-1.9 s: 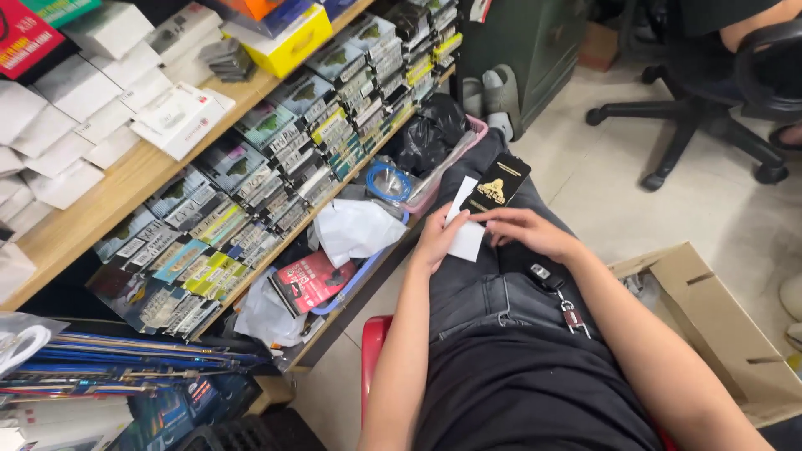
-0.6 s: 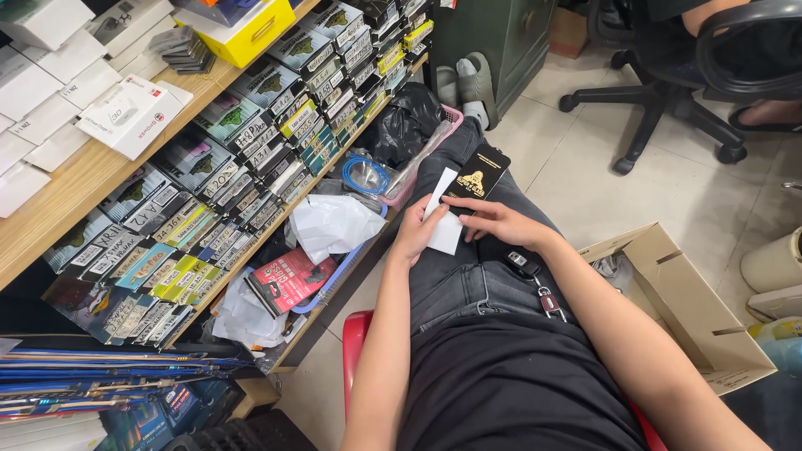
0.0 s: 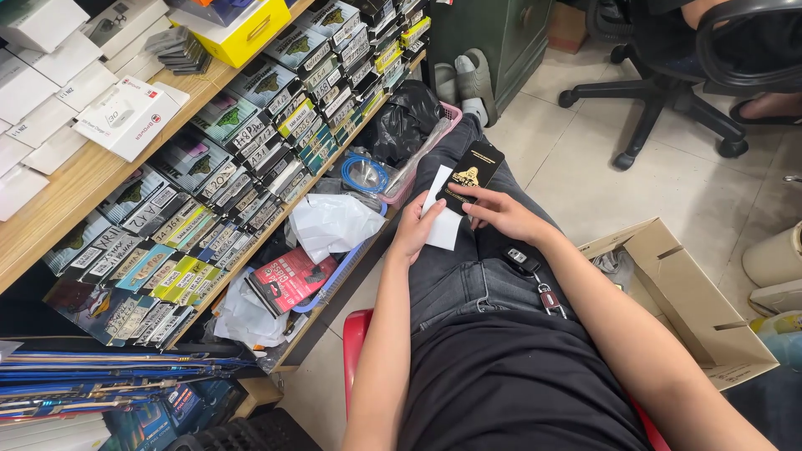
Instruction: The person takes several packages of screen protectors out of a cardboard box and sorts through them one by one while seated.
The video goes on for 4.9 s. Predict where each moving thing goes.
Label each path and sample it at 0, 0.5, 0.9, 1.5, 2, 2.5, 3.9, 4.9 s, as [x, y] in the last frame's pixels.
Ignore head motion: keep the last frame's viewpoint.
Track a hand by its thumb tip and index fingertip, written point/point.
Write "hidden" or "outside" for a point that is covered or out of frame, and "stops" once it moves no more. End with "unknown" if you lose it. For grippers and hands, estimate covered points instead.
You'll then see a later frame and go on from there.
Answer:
right hand: [463, 207]/[452, 187] [480, 180]/[465, 178] [469, 196]/[466, 160] [485, 177]/[499, 143] [464, 204]/[452, 185] [453, 222]/[440, 199] [466, 200]/[458, 169] [471, 181]/[470, 186]

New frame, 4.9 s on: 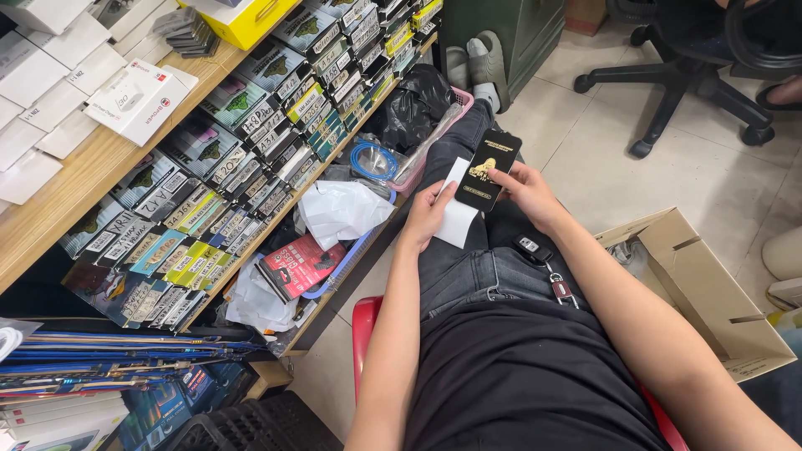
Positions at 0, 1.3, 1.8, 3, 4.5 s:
black screen protector with gold logo: [487, 169] [497, 152] [488, 154] hidden hidden
white paper sleeve: [455, 209] [467, 206] [467, 207] [669, 281] hidden
stack of white sleeved screen protectors: hidden hidden hidden [647, 332] [622, 325]
right hand: [483, 168]/[482, 173] [488, 166]/[484, 173] [491, 170]/[501, 139] [710, 276]/[713, 276] [609, 347]/[638, 343]

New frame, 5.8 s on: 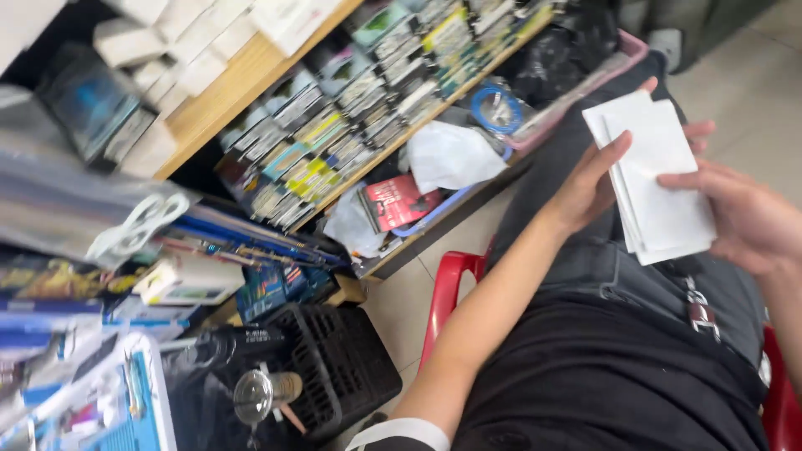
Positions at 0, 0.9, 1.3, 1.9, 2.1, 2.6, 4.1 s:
stack of white sleeved screen protectors: [649, 175] [664, 152] [677, 194] [608, 168] [613, 176] [610, 174] [502, 118]
screen protector box with gold emblem: [740, 306] [740, 306] [740, 306] [740, 306] [736, 307] [785, 324] [632, 136]
left hand: [629, 135]/[649, 84] [604, 136]/[578, 79] [622, 224]/[639, 175] [599, 165]/[624, 148] [602, 161]/[620, 157] [604, 143]/[617, 158] [497, 93]/[442, 89]
right hand: [665, 179]/[644, 166] [677, 167]/[674, 153] [687, 171]/[666, 173] [774, 322]/[797, 310] [736, 330]/[763, 303] [792, 340]/[798, 327] [651, 163]/[661, 160]

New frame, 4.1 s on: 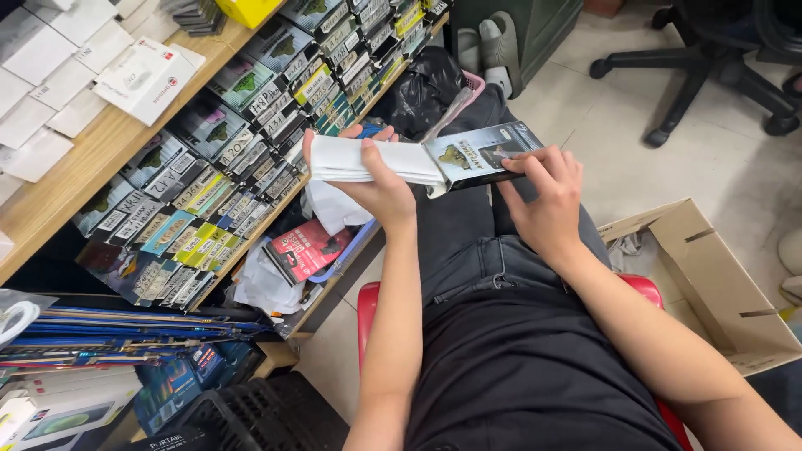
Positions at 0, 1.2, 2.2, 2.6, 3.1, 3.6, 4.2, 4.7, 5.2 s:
screen protector box with gold emblem: [484, 155] [499, 147] [497, 146] [436, 188] [167, 325] [139, 300] [125, 279] stops
left hand: [365, 140]/[317, 143] [468, 155]/[455, 115] [455, 141]/[450, 111] [390, 205]/[390, 171] [175, 370]/[161, 359] [146, 345]/[141, 346] [180, 280]/[219, 284] [368, 160]/[395, 216] [470, 166]/[484, 201]
right hand: [503, 174]/[508, 170] [513, 167]/[520, 161] [516, 169]/[524, 164] [463, 208]/[461, 201] [456, 219]/[453, 206] [450, 236]/[442, 228] [469, 225]/[465, 216] [679, 227]/[667, 231] [649, 334]/[655, 333]

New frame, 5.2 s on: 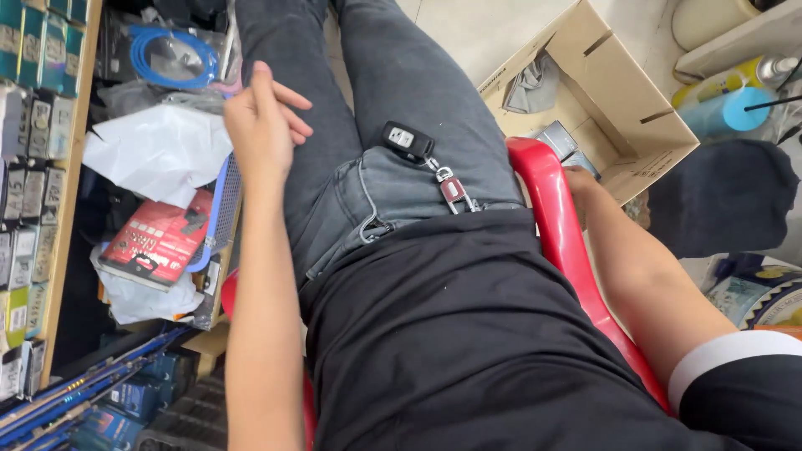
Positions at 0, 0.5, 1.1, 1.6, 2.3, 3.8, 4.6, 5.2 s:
black HD Glass box: [555, 140] [548, 141] [546, 144] outside [328, 20] [331, 33] outside outside
left hand: [256, 66]/[310, 112] [323, 60]/[345, 93] [319, 58]/[342, 85] [309, 58]/[328, 74] [258, 58]/[272, 50] [284, 91]/[283, 65] [274, 72]/[269, 40] [255, 47]/[324, 48]
right hand: [557, 168]/[562, 164] [559, 144]/[582, 131] [558, 132]/[573, 130] outside outside outside outside outside

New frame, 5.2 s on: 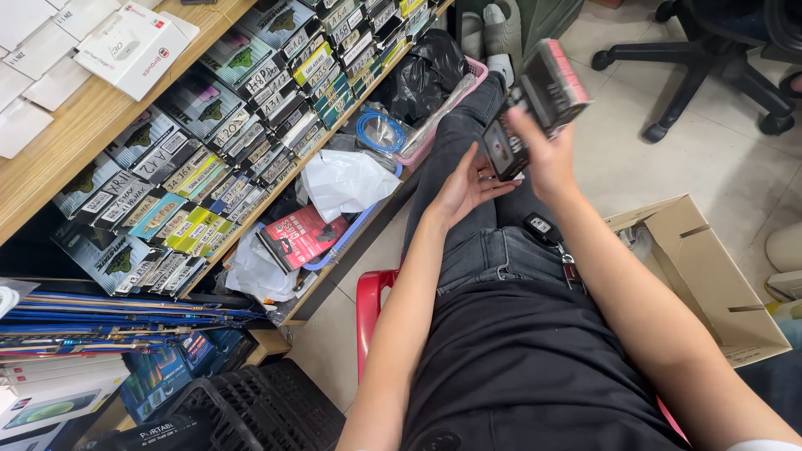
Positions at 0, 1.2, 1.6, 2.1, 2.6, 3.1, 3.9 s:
black HD Glass box: [535, 110] [713, 65] [721, 178] [654, 300] hidden hidden hidden
stack of white sleeved HD Glass protectors: hidden [496, 148] [449, 162] [457, 167] [468, 171] [480, 180] [470, 183]
left hand: [480, 142]/[511, 157] [460, 145]/[462, 139] [423, 140]/[437, 135] [432, 145]/[442, 139] [453, 143]/[452, 150] [482, 144]/[463, 134] [480, 147]/[456, 137]
right hand: [513, 111]/[534, 91] outside/[780, 8] [743, 152]/[734, 153] [651, 287]/[648, 290] [643, 245]/[652, 256] [497, 142]/[503, 129] [519, 141]/[528, 119]

